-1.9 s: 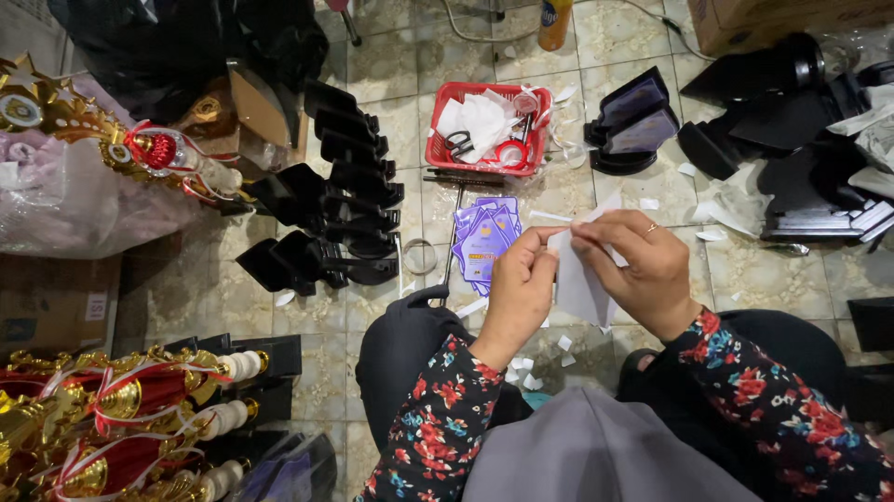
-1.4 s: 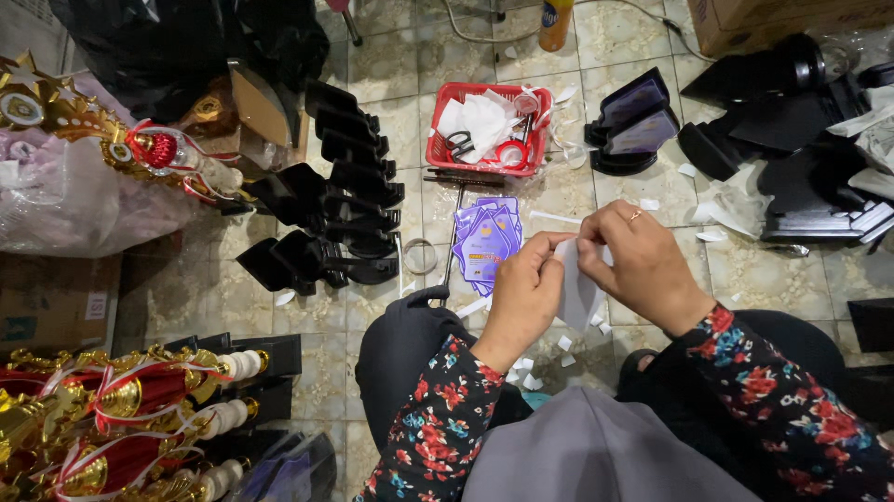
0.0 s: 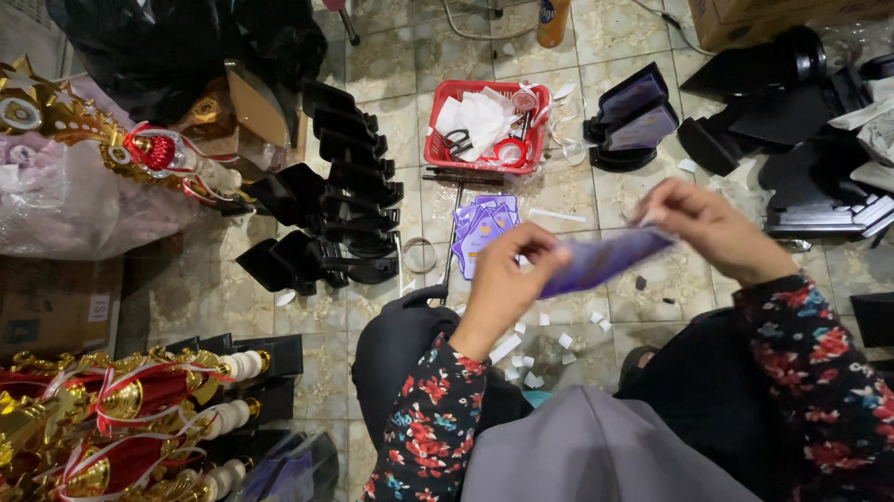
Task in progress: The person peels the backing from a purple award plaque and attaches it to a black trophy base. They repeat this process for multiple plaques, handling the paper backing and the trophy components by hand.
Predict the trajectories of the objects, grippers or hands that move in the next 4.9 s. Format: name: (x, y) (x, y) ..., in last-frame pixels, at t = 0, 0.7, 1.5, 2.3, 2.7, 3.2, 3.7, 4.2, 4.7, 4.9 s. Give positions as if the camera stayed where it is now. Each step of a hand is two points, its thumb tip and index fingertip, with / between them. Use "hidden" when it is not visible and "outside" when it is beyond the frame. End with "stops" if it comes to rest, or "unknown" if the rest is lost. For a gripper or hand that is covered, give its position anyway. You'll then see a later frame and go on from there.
purple award plaque: (598, 259) (615, 200) (611, 209) (624, 170) (602, 170) (639, 164) (676, 157) (751, 143) (621, 212) (607, 216)
black trophy base: (352, 268) (352, 268) (347, 265) (301, 249) (536, 256) (598, 233) (576, 218) (585, 239) (581, 265) (587, 265)
left hand: (566, 261)/(561, 261) (547, 278)/(525, 242) (335, 283)/(337, 275) (229, 236)/(240, 227) (468, 141)/(469, 163) (552, 190)/(534, 148) (511, 239)/(513, 204) (518, 238)/(540, 223) (525, 245)/(534, 234) (526, 240)/(552, 233)
right hand: (650, 228)/(646, 230) (644, 229)/(654, 221) (646, 230)/(649, 218) (658, 205)/(658, 211) (616, 212)/(574, 217) (661, 206)/(633, 211) (688, 207)/(672, 217) (826, 185)/(834, 196) (686, 214)/(680, 219) (672, 218)/(671, 231)

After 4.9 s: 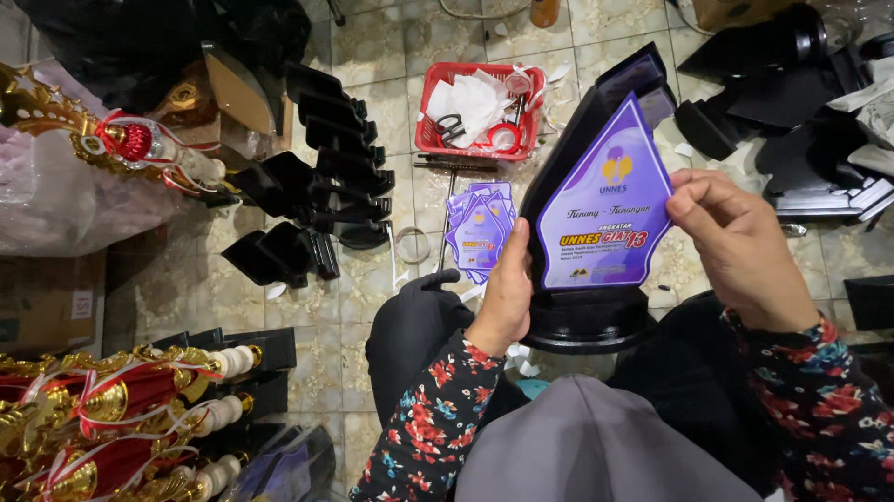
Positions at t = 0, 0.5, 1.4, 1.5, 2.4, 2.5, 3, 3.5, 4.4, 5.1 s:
purple award plaque: (606, 206) (599, 212) (589, 217) (588, 215) (584, 214) (583, 213) (583, 212) (604, 225) (600, 195) (673, 273)
black trophy base: (587, 258) (588, 258) (584, 249) (583, 250) (581, 248) (581, 248) (582, 248) (591, 256) (597, 233) (648, 290)
left hand: (522, 232)/(549, 223) (524, 231)/(555, 223) (522, 233)/(550, 216) (520, 232)/(550, 216) (563, 249)/(562, 216) (563, 248)/(556, 212) (561, 248)/(557, 212) (578, 261)/(575, 231) (588, 252)/(570, 222) (615, 309)/(603, 276)
right hand: (674, 208)/(673, 221) (661, 214)/(664, 220) (654, 214)/(657, 220) (653, 213)/(657, 216) (648, 212)/(651, 220) (649, 210)/(651, 217) (641, 211)/(658, 223) (605, 246)/(629, 180) (606, 232)/(633, 215) (745, 280)/(701, 210)

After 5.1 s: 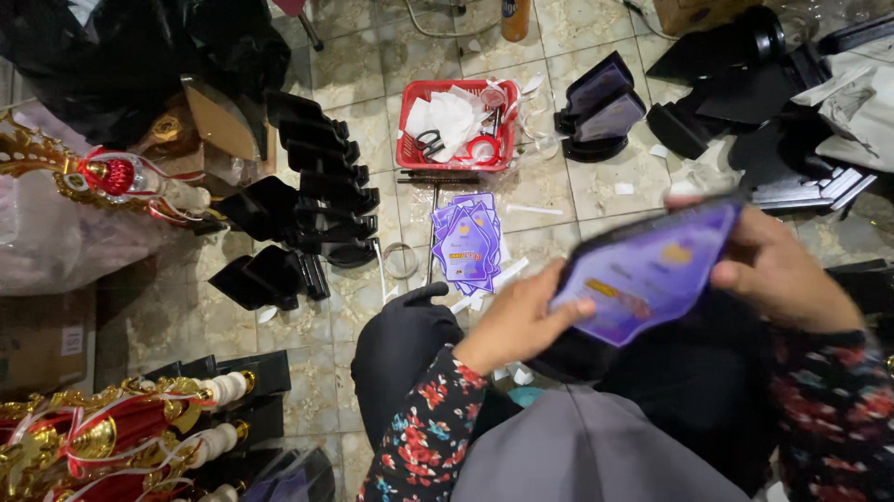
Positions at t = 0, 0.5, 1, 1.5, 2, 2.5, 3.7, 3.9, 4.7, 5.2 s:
purple award plaque: (650, 275) (619, 223) (616, 170) (612, 158) (628, 146) (618, 156) stops
black trophy base: (629, 293) (620, 231) (609, 179) (606, 170) (601, 158) (607, 168) stops
purple award plaque: (465, 248) (465, 248) (465, 248) (465, 248) (465, 248) (467, 252) (507, 264) (509, 280) (519, 330) (527, 261)
white-backed purple plaques: hidden hidden hidden hidden hidden hidden hidden hidden (463, 226) (473, 252)
left hand: (593, 314)/(581, 283) (574, 342)/(569, 294) (569, 360)/(563, 316) (569, 362)/(562, 315) (573, 368)/(565, 314) (546, 386)/(538, 330) (518, 319)/(496, 276) (480, 297)/(455, 265) (461, 271)/(470, 252) (499, 283)/(468, 273)
right hand: (712, 279)/(670, 213) (631, 228)/(617, 210) (641, 172)/(628, 162) (634, 161)/(625, 149) (562, 161)/(573, 148) (501, 265)/(500, 267) (517, 247)/(513, 254) (511, 257)/(496, 255) (502, 306)/(485, 295) (559, 280)/(562, 270)

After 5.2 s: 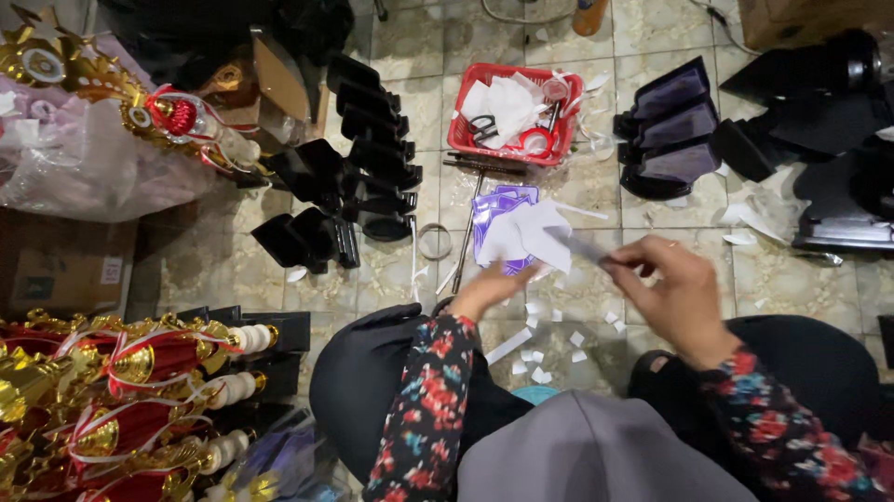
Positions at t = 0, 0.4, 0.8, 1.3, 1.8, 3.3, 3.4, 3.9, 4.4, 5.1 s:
purple award plaque: (584, 251) (552, 229) (552, 218) (541, 232) (537, 233) (524, 221) (537, 233) (556, 229) (591, 189) (571, 182)
white-backed purple plaques: (525, 236) (518, 231) (507, 225) (485, 213) stops
left hand: (541, 272)/(507, 259) (555, 240)/(527, 224) (545, 249)/(545, 226) (543, 255)/(520, 235) (540, 250)/(524, 236) (521, 246)/(495, 214) (536, 259)/(500, 208) (521, 241)/(517, 223) (530, 249)/(531, 237) (537, 250)/(539, 241)
right hand: (609, 277)/(614, 267) (553, 302)/(554, 288) (572, 285)/(585, 276) (560, 289)/(557, 289) (550, 288)/(549, 295) (564, 313)/(571, 295) (555, 319)/(575, 318) (542, 334)/(541, 316) (531, 262)/(546, 226) (547, 253)/(548, 236)

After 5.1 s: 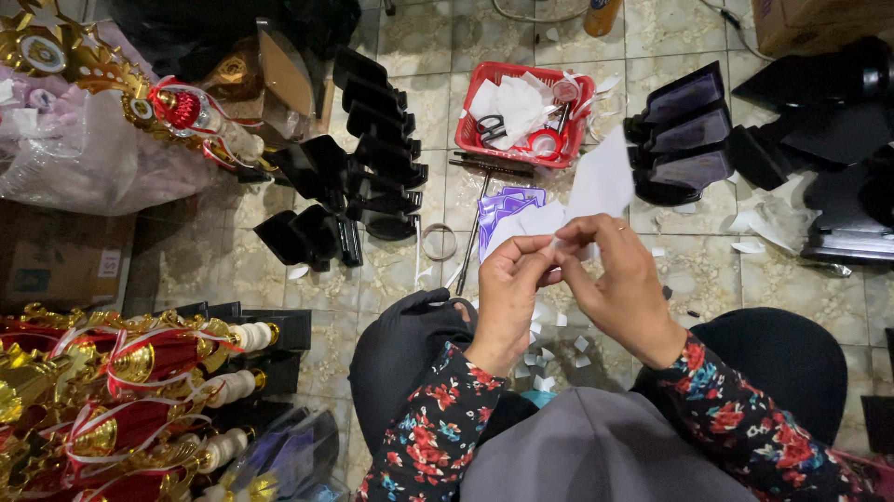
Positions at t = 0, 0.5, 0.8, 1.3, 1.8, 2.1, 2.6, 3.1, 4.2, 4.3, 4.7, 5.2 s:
purple award plaque: (598, 192) (606, 194) (593, 197) (564, 206) (598, 219) (593, 206) (586, 206) (582, 209) (587, 240) (583, 253) (573, 219) (578, 225)
left hand: (552, 257)/(554, 248) (557, 260)/(559, 248) (550, 257)/(552, 243) (518, 244)/(520, 231) (558, 264)/(559, 241) (556, 267)/(558, 240) (554, 267)/(556, 240) (555, 269)/(561, 241) (558, 269)/(574, 250) (558, 268)/(575, 248) (557, 245)/(548, 226) (533, 239)/(527, 228)
right hand: (563, 261)/(566, 245) (571, 244)/(579, 249) (562, 259)/(570, 250) (552, 328)/(559, 321) (558, 255)/(578, 246) (553, 252)/(572, 249) (555, 254)/(572, 250) (576, 238)/(580, 244) (573, 256)/(587, 254) (575, 259)/(585, 257) (567, 287)/(567, 282) (577, 327)/(593, 318)

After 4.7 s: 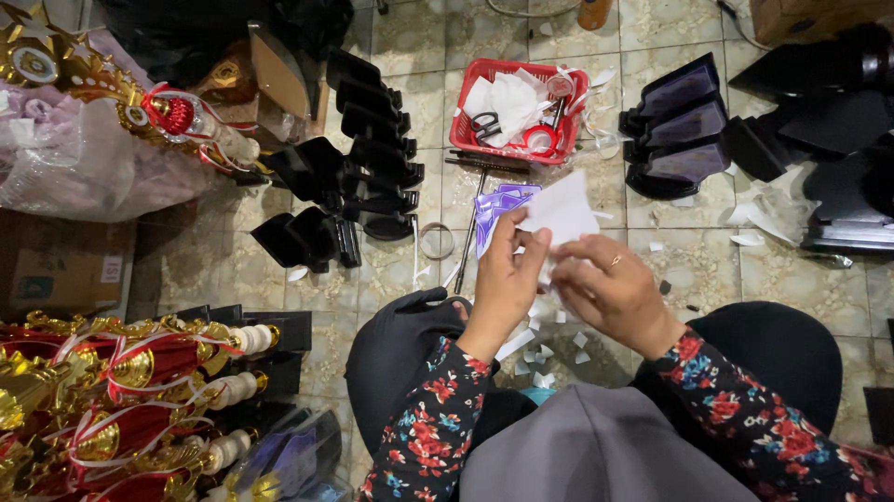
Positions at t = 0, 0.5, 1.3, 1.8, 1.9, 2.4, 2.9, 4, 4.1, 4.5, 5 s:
purple award plaque: (562, 216) (568, 222) (573, 251) (577, 236) (577, 232) (568, 265) (580, 253) (582, 234) (587, 223) (571, 202) (596, 214)
left hand: (545, 243)/(537, 224) (523, 237)/(517, 226) (551, 245)/(559, 225) (553, 240)/(559, 225) (551, 240)/(558, 221) (548, 256)/(562, 240) (554, 254)/(563, 232) (548, 253)/(560, 238) (540, 235)/(548, 231) (527, 226)/(524, 218) (542, 235)/(547, 230)
right hand: (557, 284)/(556, 280) (567, 324)/(583, 315) (560, 229)/(570, 216) (566, 233)/(569, 227) (563, 227)/(572, 222) (567, 232)/(574, 235) (565, 234)/(573, 229) (562, 252)/(565, 244) (553, 270)/(557, 267) (573, 322)/(575, 303) (553, 247)/(566, 228)

